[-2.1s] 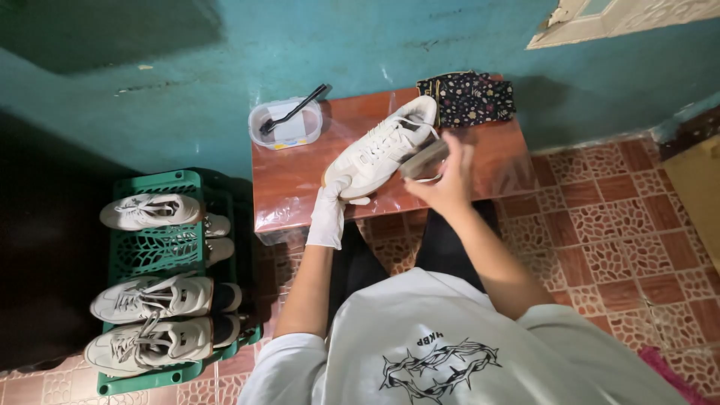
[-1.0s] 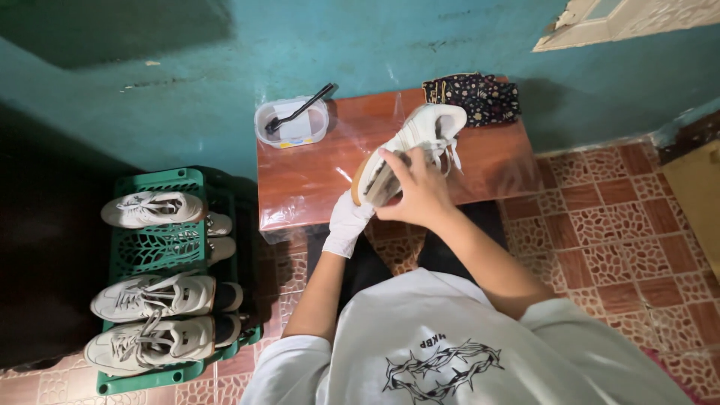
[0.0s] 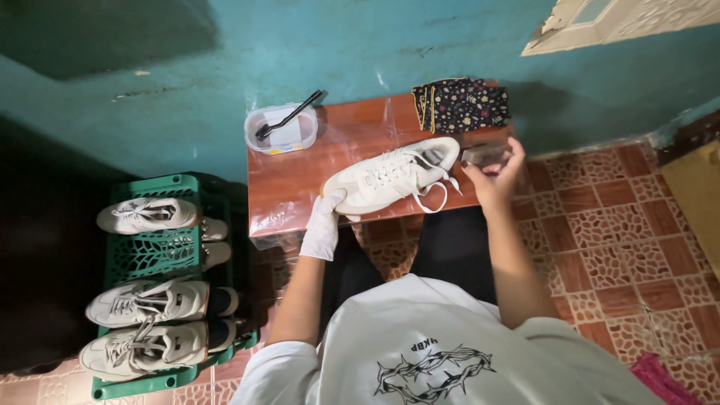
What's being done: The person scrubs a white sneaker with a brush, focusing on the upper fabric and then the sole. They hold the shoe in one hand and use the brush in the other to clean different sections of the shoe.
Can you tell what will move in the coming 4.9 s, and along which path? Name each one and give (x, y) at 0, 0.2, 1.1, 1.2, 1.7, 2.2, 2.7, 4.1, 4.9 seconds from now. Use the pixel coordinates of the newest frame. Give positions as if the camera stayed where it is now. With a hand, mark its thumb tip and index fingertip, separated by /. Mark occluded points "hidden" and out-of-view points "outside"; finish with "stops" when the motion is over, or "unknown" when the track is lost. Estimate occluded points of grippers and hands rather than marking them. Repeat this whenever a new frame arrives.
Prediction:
white sneaker with gum sole: (389, 179) (391, 179) (392, 179) (392, 179) (378, 152) (390, 163) (393, 167) (399, 169) (399, 169)
wooden block scrub brush: (486, 154) (487, 141) (477, 139) (473, 143) (392, 172) (386, 163) (398, 158) (387, 163) (385, 168)
left hand: (347, 189)/(345, 184) (346, 191)/(345, 187) (349, 196)/(347, 183) (349, 195)/(347, 183) (362, 201)/(351, 188) (371, 209)/(359, 191) (373, 211)/(359, 187) (378, 214)/(364, 184) (379, 215)/(365, 185)
right hand: (464, 159)/(512, 136) (472, 147)/(516, 123) (477, 138)/(485, 127) (467, 144)/(477, 130) (377, 201)/(389, 159) (373, 183)/(386, 141) (386, 174)/(399, 139) (377, 186)/(387, 140) (371, 191)/(381, 152)

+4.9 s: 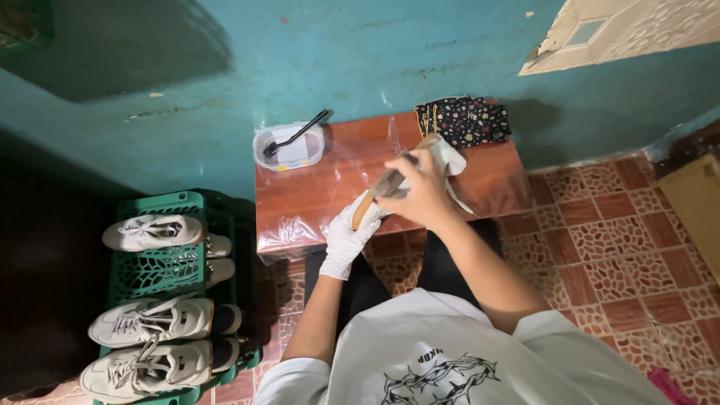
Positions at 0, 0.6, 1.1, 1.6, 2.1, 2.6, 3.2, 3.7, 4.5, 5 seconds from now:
wooden block scrub brush: (391, 180) (388, 180) (398, 169) (380, 186) (384, 177) (394, 183) (377, 206) (406, 173) (401, 172) (411, 163)
right hand: (377, 202)/(388, 164) (377, 202)/(385, 165) (385, 186)/(396, 152) (366, 212)/(370, 177) (367, 200)/(376, 166) (380, 209)/(385, 169) (366, 242)/(364, 205) (394, 194)/(402, 160) (390, 188)/(398, 159) (394, 178)/(408, 150)

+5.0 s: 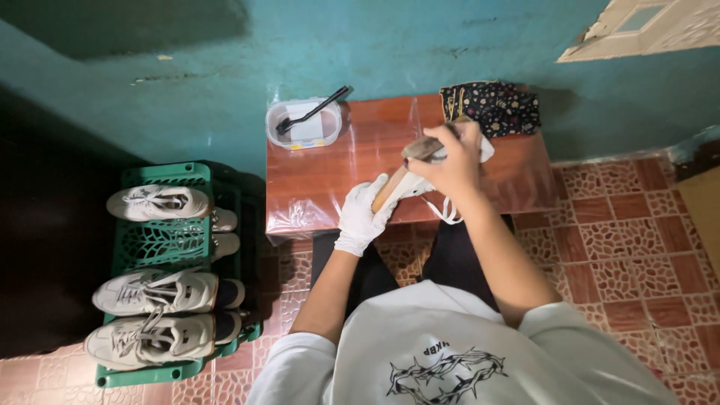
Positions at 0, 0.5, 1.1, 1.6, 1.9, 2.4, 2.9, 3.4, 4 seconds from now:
wooden block scrub brush: (428, 146) (433, 148) (398, 184) (394, 187) (460, 139) (424, 159) (453, 141) (437, 142) (442, 133)
right hand: (409, 161)/(426, 132) (413, 168)/(437, 132) (378, 212)/(390, 174) (370, 218)/(384, 180) (440, 152)/(468, 124) (407, 176)/(424, 144) (433, 160)/(454, 136) (420, 160)/(437, 133) (431, 147)/(449, 119)

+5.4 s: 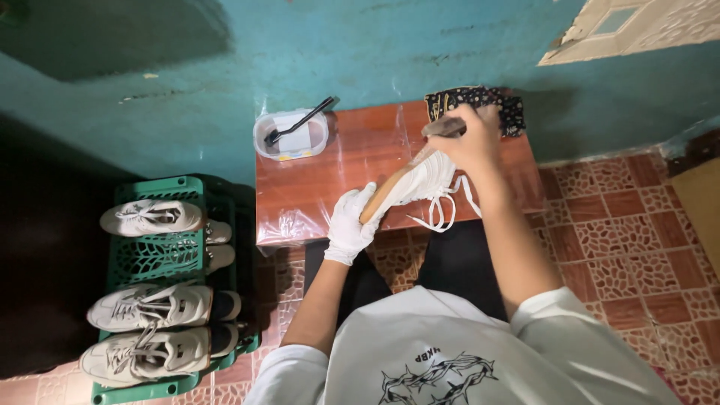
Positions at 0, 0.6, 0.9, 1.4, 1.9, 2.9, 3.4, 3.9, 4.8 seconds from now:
wooden block scrub brush: (448, 126) (430, 145) (436, 142) (433, 155) (462, 124) (448, 130) (461, 126) (458, 129) (466, 138)
right hand: (428, 142)/(449, 118) (412, 164)/(429, 137) (418, 162)/(436, 134) (414, 169)/(435, 142) (448, 133)/(466, 110) (435, 144)/(450, 116) (446, 136)/(462, 115) (443, 137)/(461, 114) (455, 145)/(475, 124)

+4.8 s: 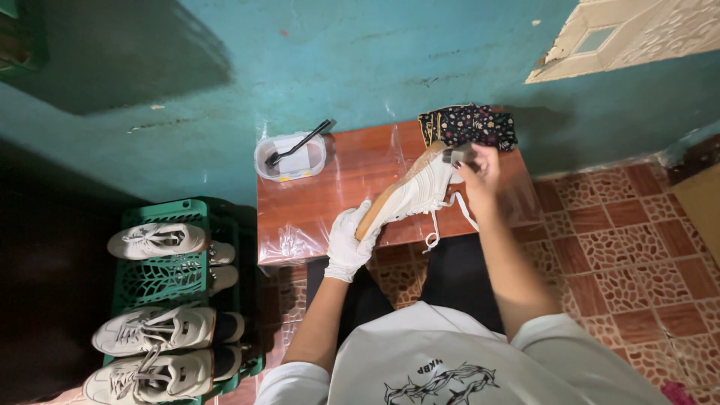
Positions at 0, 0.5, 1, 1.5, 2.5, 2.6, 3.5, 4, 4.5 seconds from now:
wooden block scrub brush: (460, 155) (438, 163) (451, 154) (449, 154) (448, 148) (440, 155) (433, 148) (455, 138) (440, 147)
right hand: (450, 162)/(468, 142) (425, 182)/(440, 149) (439, 164)/(458, 141) (433, 166)/(449, 142) (435, 160)/(452, 138) (425, 170)/(438, 144) (418, 166)/(433, 140) (442, 145)/(459, 129) (428, 161)/(440, 137)

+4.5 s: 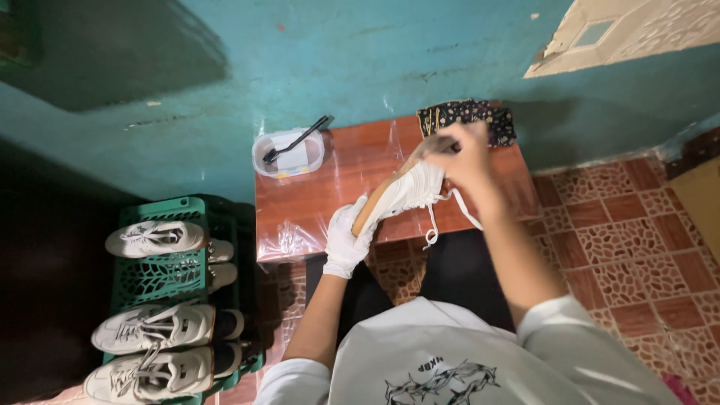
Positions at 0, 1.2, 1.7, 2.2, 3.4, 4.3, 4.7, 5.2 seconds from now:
wooden block scrub brush: (440, 144) (412, 173) (433, 157) (412, 175) (386, 194) (410, 179) (418, 172) (394, 195)
right hand: (428, 158)/(439, 133) (401, 194)/(412, 164) (418, 169)/(439, 149) (400, 190)/(413, 163) (369, 219)/(380, 183) (392, 196)/(408, 168) (403, 185)/(421, 159) (378, 213)/(396, 178)

